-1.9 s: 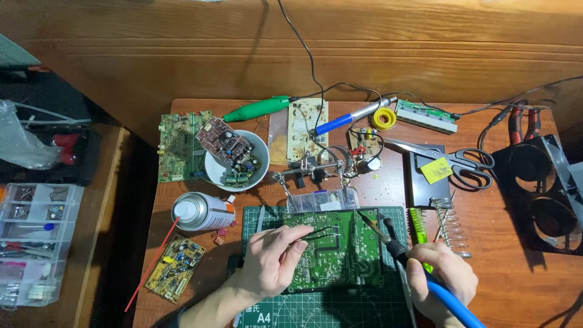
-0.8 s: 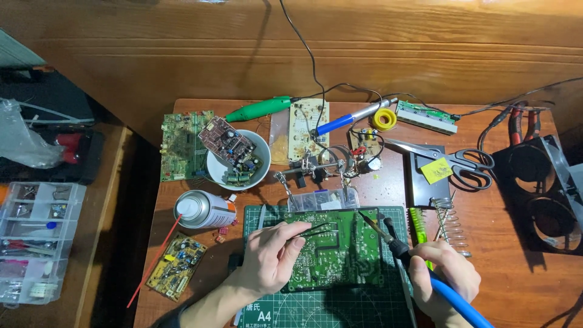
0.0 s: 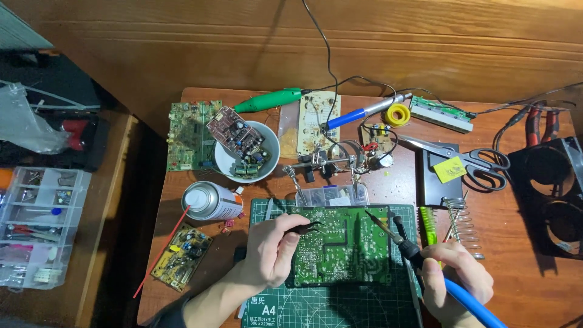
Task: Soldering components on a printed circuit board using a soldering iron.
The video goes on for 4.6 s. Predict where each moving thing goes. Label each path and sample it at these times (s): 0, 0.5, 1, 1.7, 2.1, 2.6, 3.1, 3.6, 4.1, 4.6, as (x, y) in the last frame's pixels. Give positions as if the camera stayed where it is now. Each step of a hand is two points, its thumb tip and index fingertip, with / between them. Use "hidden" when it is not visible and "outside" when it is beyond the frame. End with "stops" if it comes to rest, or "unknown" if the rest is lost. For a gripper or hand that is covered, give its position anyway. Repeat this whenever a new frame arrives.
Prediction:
blue-handled soldering iron with black collar: (421, 261) (452, 286) (446, 316) (437, 313) (435, 312) (433, 313) stops
black tweezers: (302, 228) (315, 264) (335, 279) (356, 296) (357, 296) (357, 300) (356, 293) (357, 297) stops
left hand: (291, 235)/(309, 221) (307, 267)/(316, 250) (364, 306)/(343, 314) (356, 312)/(357, 295) (356, 316)/(357, 296) (353, 309)/(356, 297) (355, 307)/(356, 292) (355, 310)/(356, 296) (348, 307)/(354, 298) (355, 299)/(337, 310)
right hand: (429, 257)/(424, 256) (485, 299)/(473, 288) outside/(458, 315) (457, 324)/(445, 316) (456, 322)/(442, 313) (454, 322)/(442, 314) (453, 322)/(441, 314) (451, 321)/(441, 314) (450, 318)/(441, 312) (452, 316)/(442, 309)

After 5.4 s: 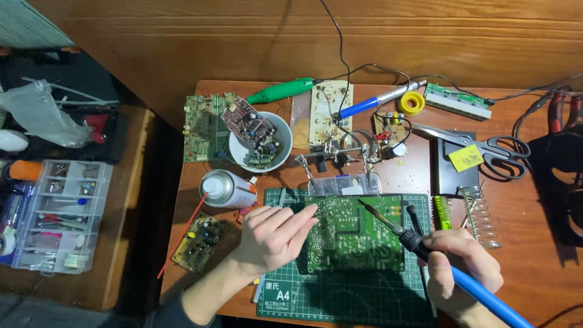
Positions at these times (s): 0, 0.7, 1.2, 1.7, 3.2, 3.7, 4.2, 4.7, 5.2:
blue-handled soldering iron with black collar: (422, 249) (402, 249) (410, 252) (423, 289) (415, 279) (417, 276) (426, 265) (408, 255) (401, 249)
black tweezers: (342, 243) (320, 205) (319, 215) hidden hidden (368, 270) (333, 233) (316, 212) (318, 210)
left hand: (317, 218)/(316, 207) (316, 214)/(315, 202) (317, 221)/(317, 209) (360, 317)/(365, 275) (361, 286)/(374, 273) (366, 271)/(342, 280) (332, 242)/(333, 229) (314, 218)/(313, 206) (317, 217)/(315, 206)
right hand: (436, 252)/(430, 243) (416, 254)/(411, 247) (426, 260)/(420, 252) (448, 312)/(437, 298) (434, 294)/(422, 283) (438, 291)/(425, 280) (452, 279)/(438, 267) (425, 263)/(416, 253) (415, 254)/(408, 248)

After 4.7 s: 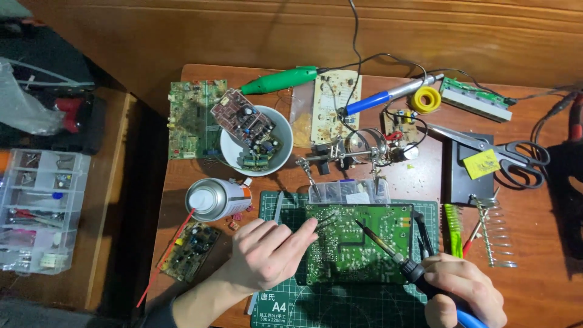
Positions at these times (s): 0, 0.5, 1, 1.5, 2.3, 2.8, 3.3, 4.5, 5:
blue-handled soldering iron with black collar: (420, 278) (411, 268) (406, 264) (403, 263) (410, 270) (407, 276) (443, 293) (523, 306) (560, 313)
black tweezers: (318, 226) (320, 221) (319, 221) (318, 220) (313, 224) (314, 231) hidden hidden outside
left hand: (316, 232)/(315, 220) (319, 229)/(316, 218) (319, 227)/(316, 216) (316, 227)/(314, 215) (314, 231)/(312, 218) (315, 237)/(313, 225) (325, 263)/(325, 251) (361, 224)/(382, 217) (392, 232)/(396, 211)
right hand: (440, 291)/(428, 275) (427, 277)/(418, 266) (420, 272)/(412, 264) (418, 272)/(411, 263) (428, 277)/(418, 267) (427, 283)/(415, 276) (478, 306)/(460, 296) outside/(553, 312) outside/(579, 310)

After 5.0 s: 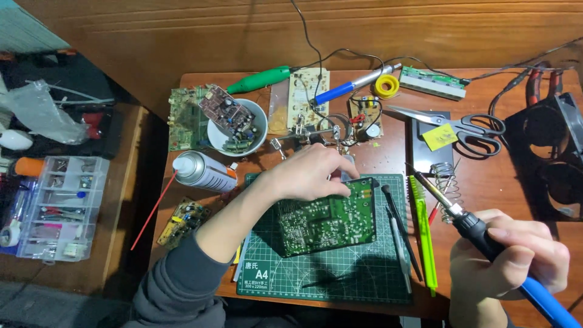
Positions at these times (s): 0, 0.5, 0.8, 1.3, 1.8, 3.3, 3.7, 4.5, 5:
blue-handled soldering iron with black collar: (483, 238) (476, 240) (457, 240) (427, 241) (410, 247) (404, 253) (396, 251) stops
black tweezers: (326, 281) (326, 281) (326, 281) (326, 281) (326, 281) (326, 281) (317, 271) (306, 270) (299, 269)
large green circuit board: (326, 217) (309, 216) (299, 214) (296, 209) (307, 215) (303, 203) stops
left hand: (351, 194)/(358, 178) (256, 205)/(255, 200) (252, 228)/(246, 228) (262, 235)/(248, 248) (293, 266)/(278, 270) (335, 292)/(321, 273) (327, 272)/(320, 269) (322, 324)/(325, 251) (315, 274)/(316, 263)
right hand: (524, 252)/(502, 236) (521, 247)/(485, 244) (495, 254)/(480, 239) (462, 253)/(441, 242) (441, 254)/(425, 242) (439, 263)/(421, 250) (420, 256)/(406, 250) stops

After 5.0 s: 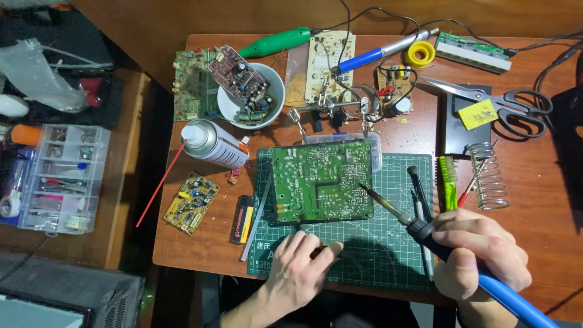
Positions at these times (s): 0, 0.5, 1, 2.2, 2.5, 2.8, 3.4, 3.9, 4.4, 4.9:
blue-handled soldering iron with black collar: (430, 238) (416, 243) (412, 247) (413, 258) (415, 260) (429, 251) (425, 232) (400, 240) (387, 235) (387, 231)
black tweezers: (320, 251) hidden hidden (337, 256) (354, 253) (342, 241) (315, 216) (309, 212) (312, 208) (310, 205)
left hand: (334, 256)/(334, 244) (332, 263)/(346, 238) (340, 260)/(341, 253) (341, 254)/(357, 248) (349, 271)/(355, 251) (343, 252)/(337, 253) (301, 209)/(314, 206) (294, 205)/(303, 202) stops
right hand: (463, 246)/(444, 237) (437, 251)/(423, 242) (443, 264)/(420, 244) (449, 287)/(420, 257) (456, 293)/(423, 258) (460, 276)/(442, 246) (449, 234)/(436, 225) (420, 244)/(406, 239) (404, 234)/(392, 240) (403, 228)/(392, 234)

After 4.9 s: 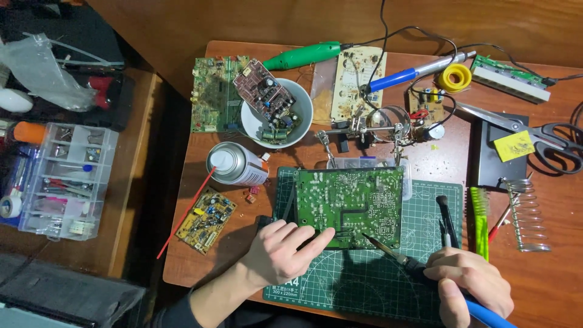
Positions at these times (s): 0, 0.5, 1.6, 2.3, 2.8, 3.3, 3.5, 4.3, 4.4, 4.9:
blue-handled soldering iron with black collar: (423, 273) (418, 274) (409, 278) stops
right hand: (442, 274)/(426, 276) (434, 273)/(420, 275) (420, 286)/(409, 284) (416, 287)/(408, 286) (419, 287)/(409, 286) (416, 286)/(407, 286) stops

